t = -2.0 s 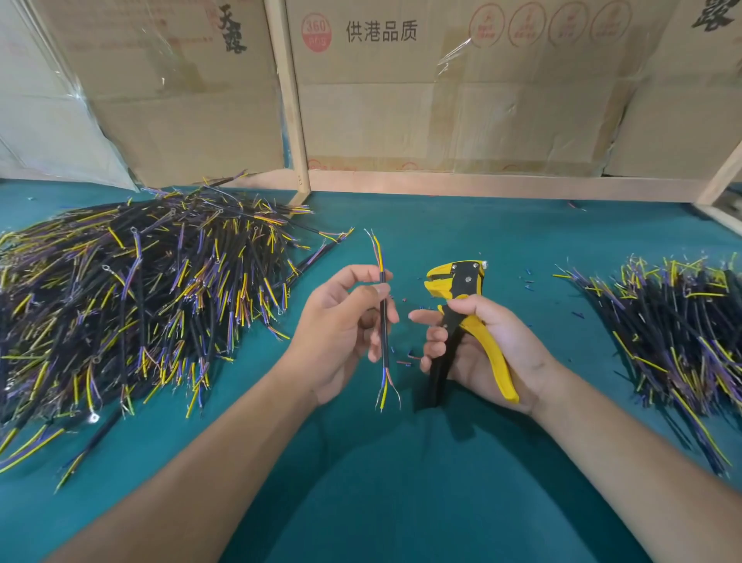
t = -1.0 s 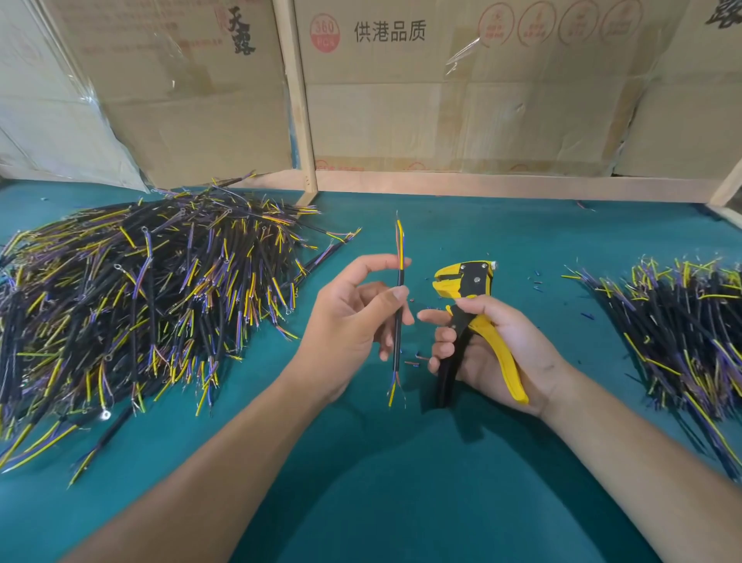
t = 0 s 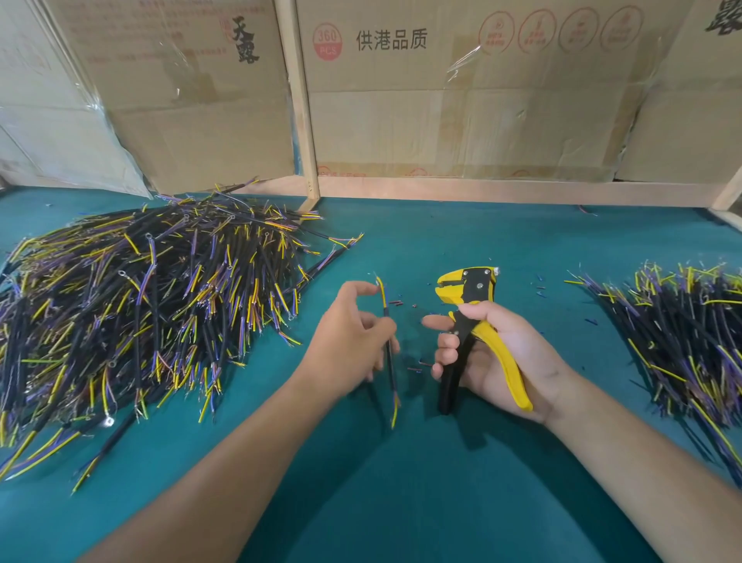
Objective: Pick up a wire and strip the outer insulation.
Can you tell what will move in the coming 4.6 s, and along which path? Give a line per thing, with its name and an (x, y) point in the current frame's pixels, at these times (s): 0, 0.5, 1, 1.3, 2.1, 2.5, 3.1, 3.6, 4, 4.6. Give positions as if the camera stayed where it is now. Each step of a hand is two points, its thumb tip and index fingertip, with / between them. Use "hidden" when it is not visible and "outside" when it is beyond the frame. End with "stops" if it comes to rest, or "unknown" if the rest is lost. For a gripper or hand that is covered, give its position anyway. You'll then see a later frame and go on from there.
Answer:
short black cable with yellow and purple leads: (387, 346) (379, 305) (379, 294) (390, 285) (381, 270) (389, 268) (388, 276) (390, 311) (380, 309) (366, 303)
left hand: (383, 323)/(380, 292) (396, 309)/(386, 318) (391, 294)/(403, 294) (390, 283)/(403, 303) (383, 271)/(364, 308) (385, 271)/(403, 293) (387, 286)/(398, 262) (405, 314)/(406, 315) (404, 305)/(409, 315) (406, 310)/(390, 291)
right hand: (453, 309)/(416, 326) (453, 307)/(416, 326) (454, 306)/(417, 325) (455, 309)/(417, 325) (446, 318)/(429, 333) (442, 318)/(427, 337) stops

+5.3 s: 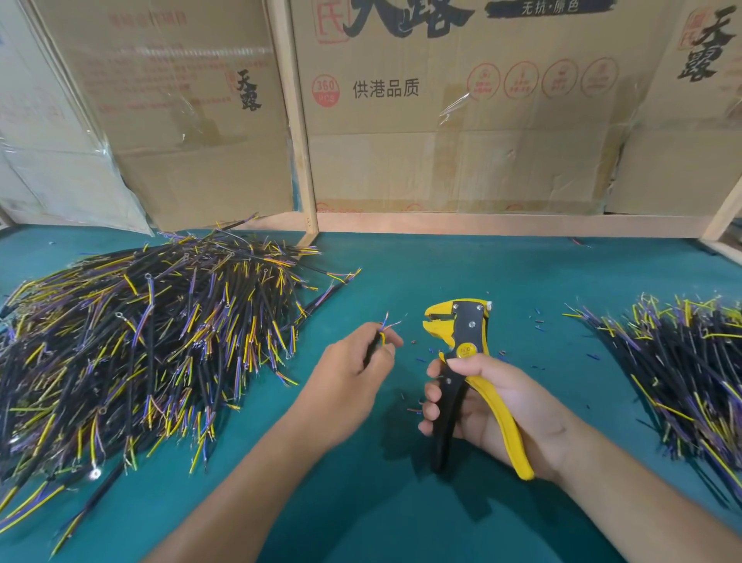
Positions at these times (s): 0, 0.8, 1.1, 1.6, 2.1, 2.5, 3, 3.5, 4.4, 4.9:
yellow and black wire stripper: (465, 353) (458, 373) (457, 375) (455, 379) (463, 368) (471, 361) (463, 370) (457, 379) stops
short black cable with yellow and purple leads: (371, 347) (378, 346) (377, 342) (383, 339) (385, 339) (376, 337) (358, 344) (381, 335) (384, 331) (383, 327)
left hand: (384, 343)/(397, 350) (396, 348)/(390, 362) (390, 340)/(375, 365) (386, 341)/(379, 366) (388, 343)/(394, 375) (383, 337)/(393, 359) (385, 330)/(365, 368) (388, 332)/(380, 372) (381, 331)/(380, 367) (377, 332)/(373, 373)
right hand: (437, 365)/(420, 377) (440, 403)/(420, 407) (433, 399)/(419, 411) (426, 379)/(418, 414) (441, 357)/(405, 405) (444, 345)/(407, 393) (437, 378)/(405, 403) (430, 395)/(401, 414) (432, 394)/(401, 412) (432, 392)/(396, 407)

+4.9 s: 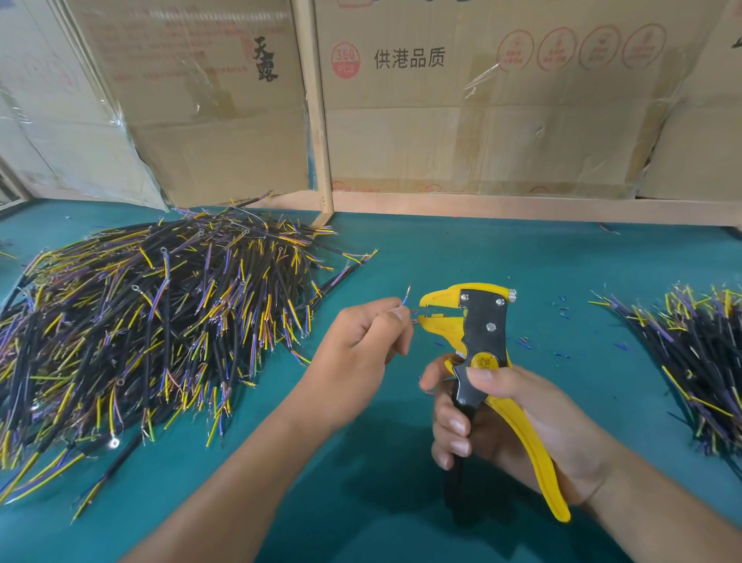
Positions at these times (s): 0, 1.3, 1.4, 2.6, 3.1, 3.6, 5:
yellow and black wire stripper: (482, 364) (495, 355) (499, 353) hidden hidden hidden (504, 342)
short black cable with yellow and purple leads: (406, 306) (412, 308) (415, 306) hidden hidden hidden (379, 329)
right hand: (459, 375)/(418, 390) (485, 344)/(419, 387) (490, 341)/(423, 384) unknown

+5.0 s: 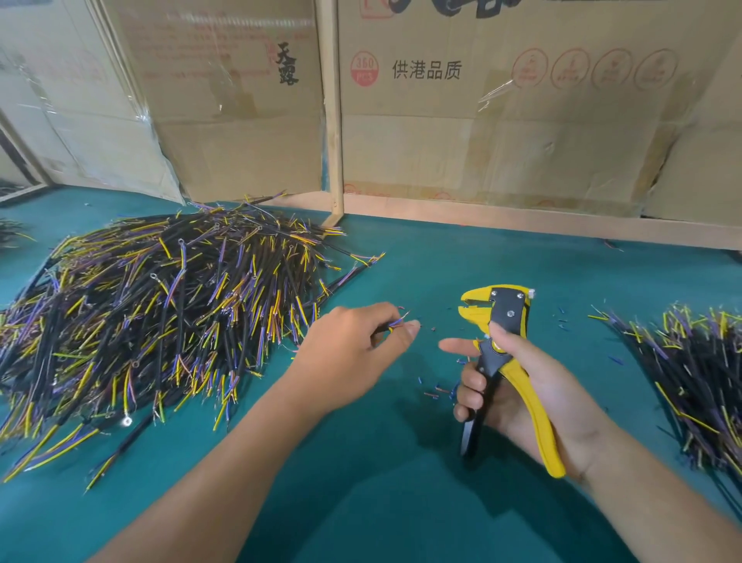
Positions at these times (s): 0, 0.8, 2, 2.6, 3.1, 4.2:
short black cable with ring terminal: (348, 276) (348, 276) (348, 276) (348, 276) (360, 272) (392, 316)
left hand: (415, 321)/(378, 343) (401, 315)/(389, 339) unknown

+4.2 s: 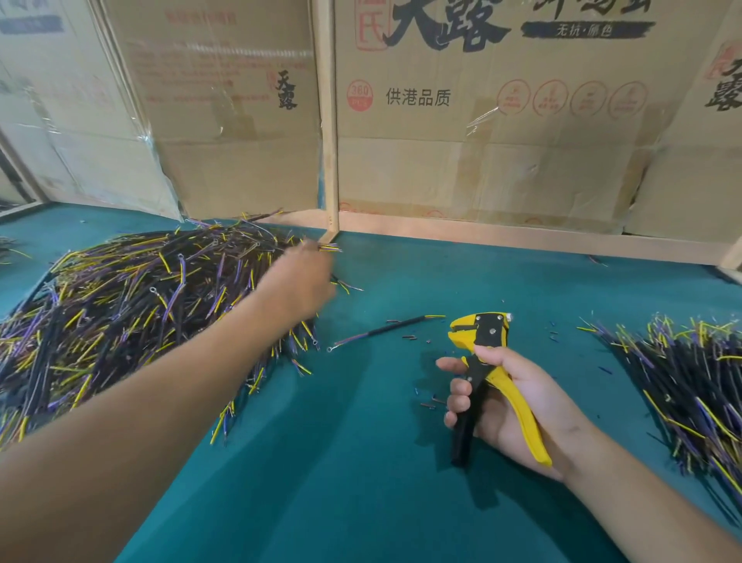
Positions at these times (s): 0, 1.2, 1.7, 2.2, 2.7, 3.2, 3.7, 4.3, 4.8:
short black cable with ring terminal: (388, 327) (398, 344) (414, 311) (418, 325) (421, 327) (426, 333) (402, 331) (406, 322) (402, 321)
left hand: (326, 284)/(319, 277) (397, 318)/(399, 315) (408, 312)/(423, 319) (416, 328)/(430, 313) (416, 328)/(435, 308) (427, 314)/(425, 331) (422, 328)/(430, 317) (411, 324)/(428, 316) (410, 324)/(421, 318)
right hand: (468, 350)/(430, 365) (466, 349)/(428, 368) (465, 349)/(426, 366) (466, 348)/(427, 365) (465, 349)/(427, 365) (465, 349)/(428, 366) (466, 349)/(428, 366) (465, 349)/(429, 365) (462, 379)/(435, 386)

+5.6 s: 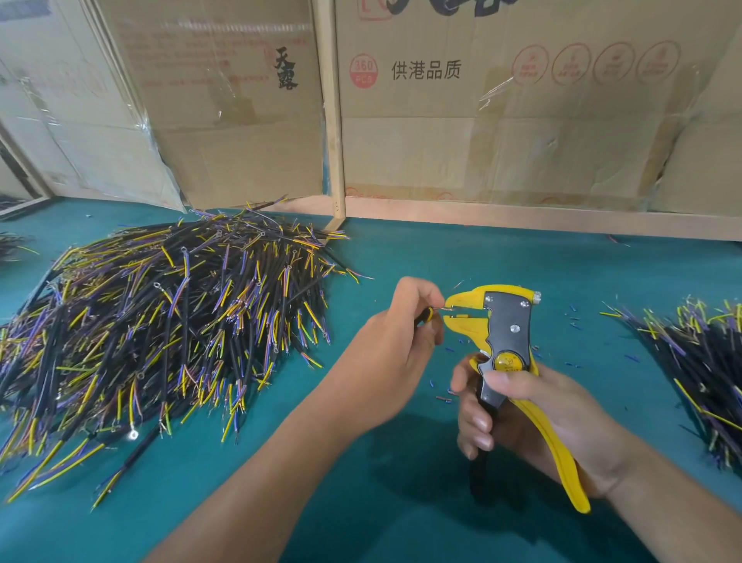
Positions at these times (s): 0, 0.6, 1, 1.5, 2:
yellow and black wire stripper: (507, 363) (511, 363) (537, 348) (515, 349) (513, 358)
short black cable with ring terminal: (422, 318) (423, 322) (405, 311) (414, 312) (425, 327)
left hand: (425, 324)/(438, 310) (431, 324)/(433, 313) (413, 313)/(415, 303) (415, 316)/(430, 316) (431, 333)/(443, 333)
right hand: (476, 378)/(449, 393) (479, 355)/(449, 396) (525, 337)/(466, 374) (491, 348)/(445, 357) (494, 357)/(441, 363)

